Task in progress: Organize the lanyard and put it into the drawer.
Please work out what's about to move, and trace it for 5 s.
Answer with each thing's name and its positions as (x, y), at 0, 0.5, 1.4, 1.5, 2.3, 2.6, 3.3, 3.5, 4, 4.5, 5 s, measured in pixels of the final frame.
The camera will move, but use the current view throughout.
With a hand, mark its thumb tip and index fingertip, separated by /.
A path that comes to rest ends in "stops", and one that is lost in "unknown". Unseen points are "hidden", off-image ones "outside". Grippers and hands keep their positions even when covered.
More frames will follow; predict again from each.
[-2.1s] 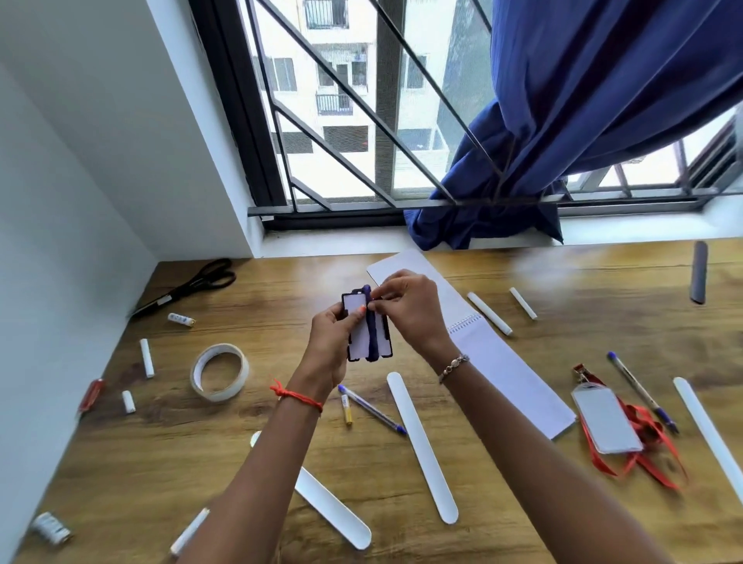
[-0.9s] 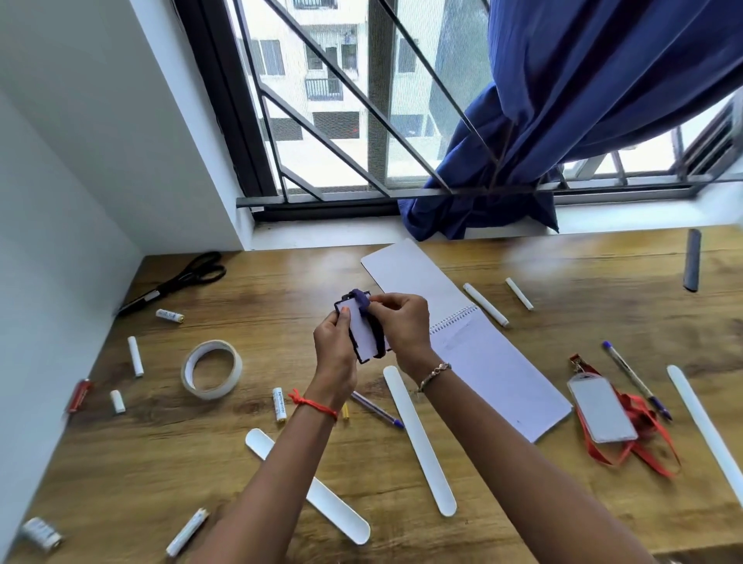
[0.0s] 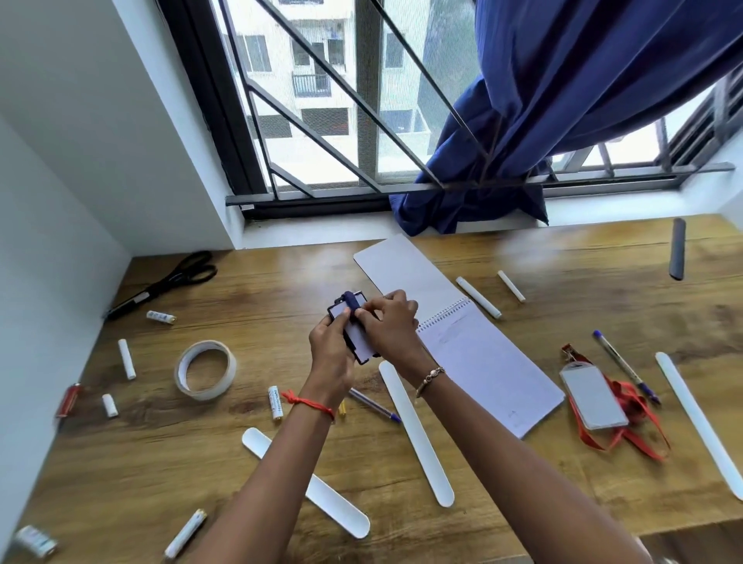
black badge holder with navy lanyard: (355, 328) (366, 333) (474, 391) (512, 415) outside outside (718, 553) stops
white badge holder with red lanyard: (593, 397) (593, 397) (593, 397) (593, 397) (593, 397) (593, 397) (593, 397) (593, 397) (593, 397) (598, 392) (639, 351)
left hand: (349, 310)/(355, 303) (360, 315)/(367, 309) (468, 371)/(475, 363) (502, 391)/(510, 387) outside outside/(688, 555) outside/(742, 562) (717, 510)/(731, 506) (594, 416)/(598, 404) (592, 411)/(593, 401) (635, 353)/(622, 345)
right hand: (358, 306)/(359, 312) (365, 315)/(372, 312) (483, 398)/(486, 369) (520, 422)/(523, 391) outside outside outside outside (619, 407)/(620, 396) (592, 398)/(612, 398) (652, 353)/(644, 360)

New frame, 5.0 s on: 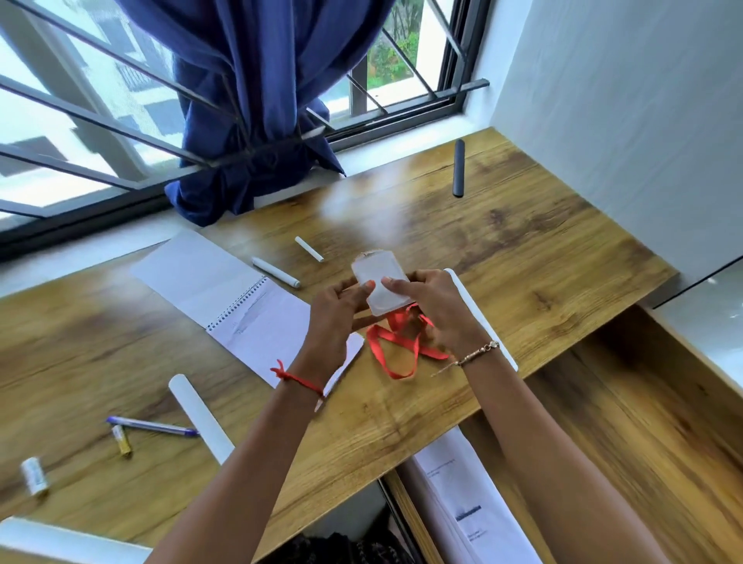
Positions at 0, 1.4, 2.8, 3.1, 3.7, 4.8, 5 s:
white badge holder with red lanyard: (382, 283) (236, 211) (294, 281) (294, 265) (286, 262) (323, 319) (329, 321)
left hand: (372, 287)/(372, 282) (220, 221)/(205, 206) (267, 281)/(272, 249) (268, 271)/(274, 246) (275, 273)/(277, 250) (313, 313)/(311, 298) (314, 318)/(317, 301)
right hand: (383, 283)/(387, 290) (286, 279)/(291, 318) (282, 208)/(293, 214) (278, 226)/(288, 262) (310, 289)/(312, 311) (325, 307)/(326, 297) (322, 298)/(325, 282)

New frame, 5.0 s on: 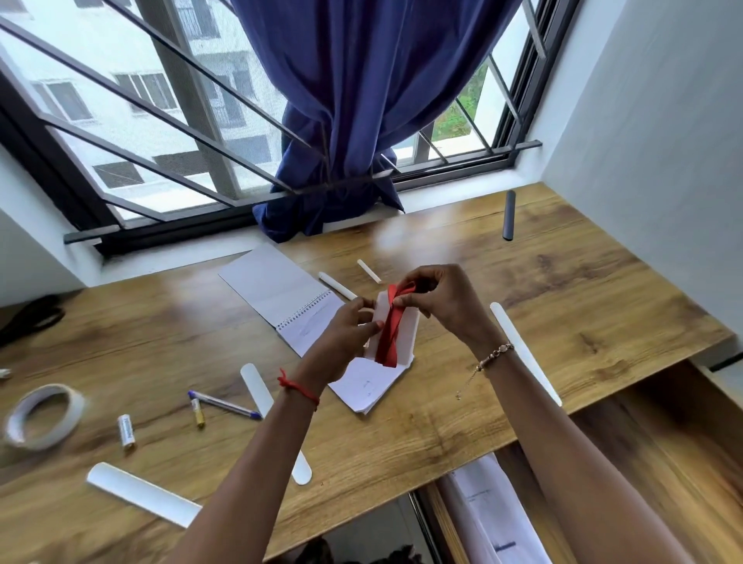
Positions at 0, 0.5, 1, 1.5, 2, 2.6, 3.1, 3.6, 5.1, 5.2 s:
white badge holder with red lanyard: (394, 327) (390, 329) (391, 330) (391, 332) (394, 333) (392, 329) (395, 329) (395, 329) (466, 396) (497, 415)
left hand: (381, 322)/(384, 308) (376, 323)/(378, 311) (386, 329)/(384, 316) (393, 331)/(383, 321) (388, 336)/(381, 322) (390, 330)/(385, 314) (393, 332)/(385, 312) (395, 330)/(389, 313) (456, 381)/(455, 376) (481, 406)/(481, 394)
right hand: (392, 304)/(395, 291) (390, 300)/(404, 289) (408, 300)/(398, 295) (386, 305)/(391, 313) (399, 314)/(394, 310) (390, 302)/(387, 319) (397, 303)/(386, 316) (399, 306)/(396, 298) (493, 384)/(483, 378) (527, 409)/(517, 401)

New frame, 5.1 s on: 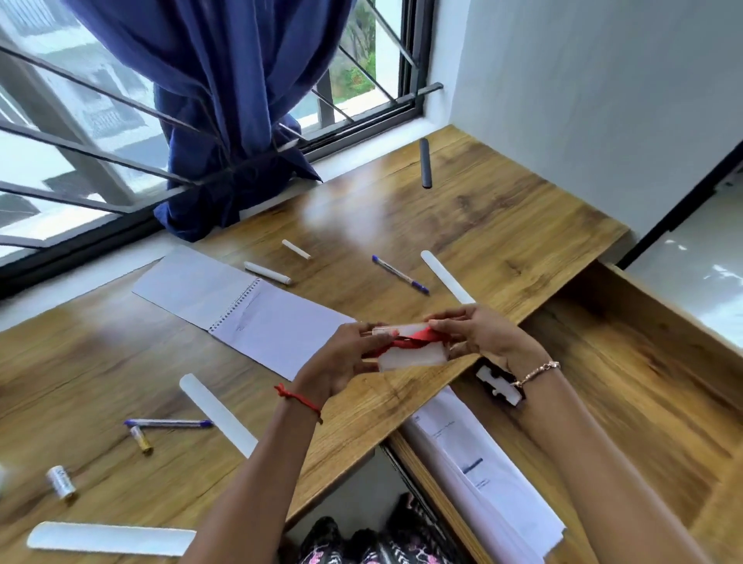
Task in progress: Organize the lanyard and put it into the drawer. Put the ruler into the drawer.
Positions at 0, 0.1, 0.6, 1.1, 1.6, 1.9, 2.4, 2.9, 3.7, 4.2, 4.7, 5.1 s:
white badge holder with red lanyard: (411, 345) (441, 355) (557, 434) (578, 444) (571, 441) stops
white rounded ruler: (226, 423) (226, 423) (226, 423) (226, 423) (226, 423) (226, 423) (226, 423) (226, 423) (226, 423) (222, 414) (83, 500) outside
left hand: (397, 334)/(398, 330) (424, 351)/(425, 340) (531, 421)/(539, 409) (549, 444)/(558, 427) (547, 439)/(551, 417) (543, 421)/(548, 408) (457, 327)/(470, 323) (316, 322)/(329, 314) (193, 427)/(201, 420) (197, 418)/(208, 420) (75, 480)/(97, 473) outside/(36, 536)
right hand: (432, 328)/(424, 325) (466, 343)/(458, 338) (590, 451)/(583, 434) (603, 462)/(599, 449) (589, 451)/(589, 437) (591, 415)/(595, 411) (508, 318)/(507, 319) (366, 313)/(365, 313) (226, 425)/(247, 416) (217, 423)/(240, 418) (143, 460)/(155, 467) (114, 537)/(127, 506)

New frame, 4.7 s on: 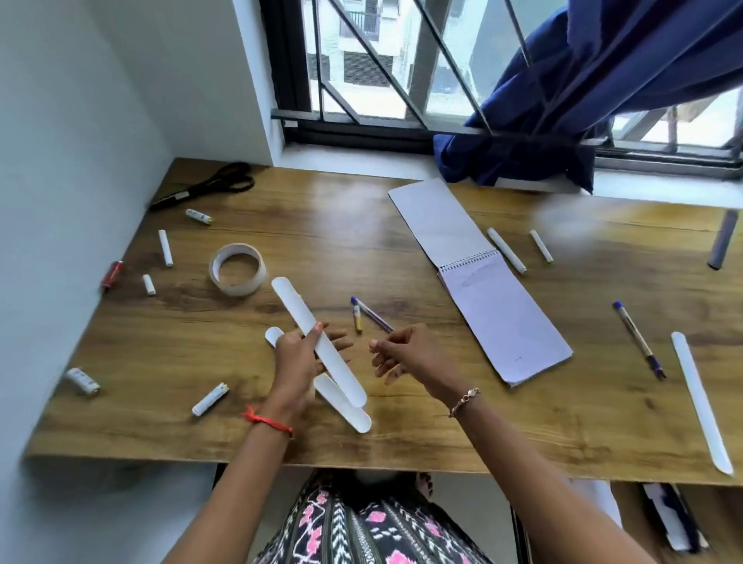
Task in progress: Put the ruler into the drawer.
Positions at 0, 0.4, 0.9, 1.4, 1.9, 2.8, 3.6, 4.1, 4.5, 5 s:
white rounded ruler: (319, 342) (267, 363) (298, 357) (416, 349) (544, 341) (606, 334) (629, 328) hidden hidden hidden
white rounded ruler: (322, 383) (322, 383) (345, 349) (420, 346) (549, 340) (615, 335) (638, 329) hidden hidden hidden
white rounded ruler: (701, 402) (701, 402) (701, 402) (701, 402) (701, 402) (697, 393) (663, 334) (645, 314) (662, 272) (661, 264)
left hand: (321, 323)/(334, 329) (256, 341)/(278, 342) (291, 326)/(310, 336) (418, 328)/(433, 338) (550, 321)/(560, 331) (619, 330)/(620, 326) (639, 313)/(647, 326) (648, 307)/(657, 312) (670, 265)/(666, 271) (668, 254)/(666, 260)
right hand: (371, 344)/(371, 355) (315, 380)/(327, 364) (343, 356)/(352, 354) (422, 348)/(426, 347) (598, 339)/(591, 342) (692, 390)/(697, 390) (662, 316)/(660, 303) (689, 296)/(674, 296) (730, 264)/(723, 268) (708, 254)/(719, 261)

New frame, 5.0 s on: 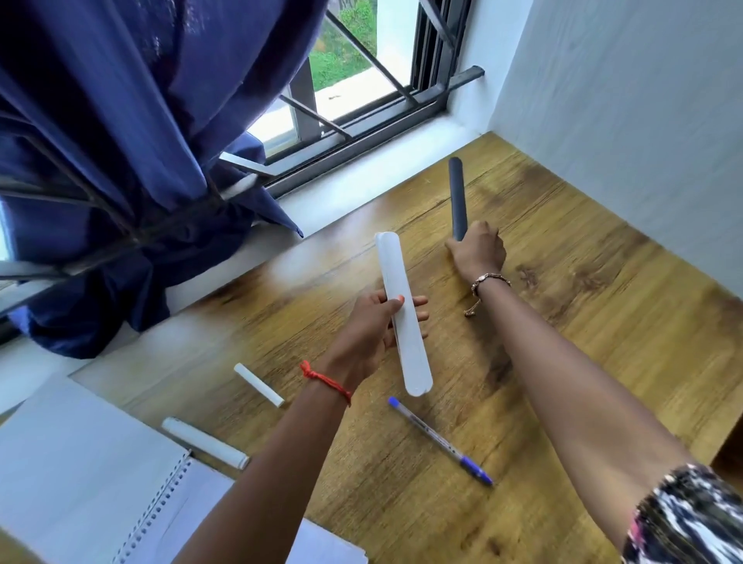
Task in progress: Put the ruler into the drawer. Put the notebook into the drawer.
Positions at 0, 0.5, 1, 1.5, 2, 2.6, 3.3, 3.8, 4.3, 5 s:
white rounded ruler: (404, 313) (410, 339) (405, 518) outside outside outside outside outside outside outside
black rounded ruler: (457, 200) (449, 260) (416, 460) outside outside outside outside outside outside outside
left hand: (403, 297)/(411, 293) (403, 321)/(413, 313) (393, 453)/(423, 455) outside outside outside (646, 560)/(634, 503) outside/(636, 521) outside outside
right hand: (452, 237)/(466, 235) (467, 315)/(459, 323) (477, 561)/outside outside outside outside outside outside outside outside

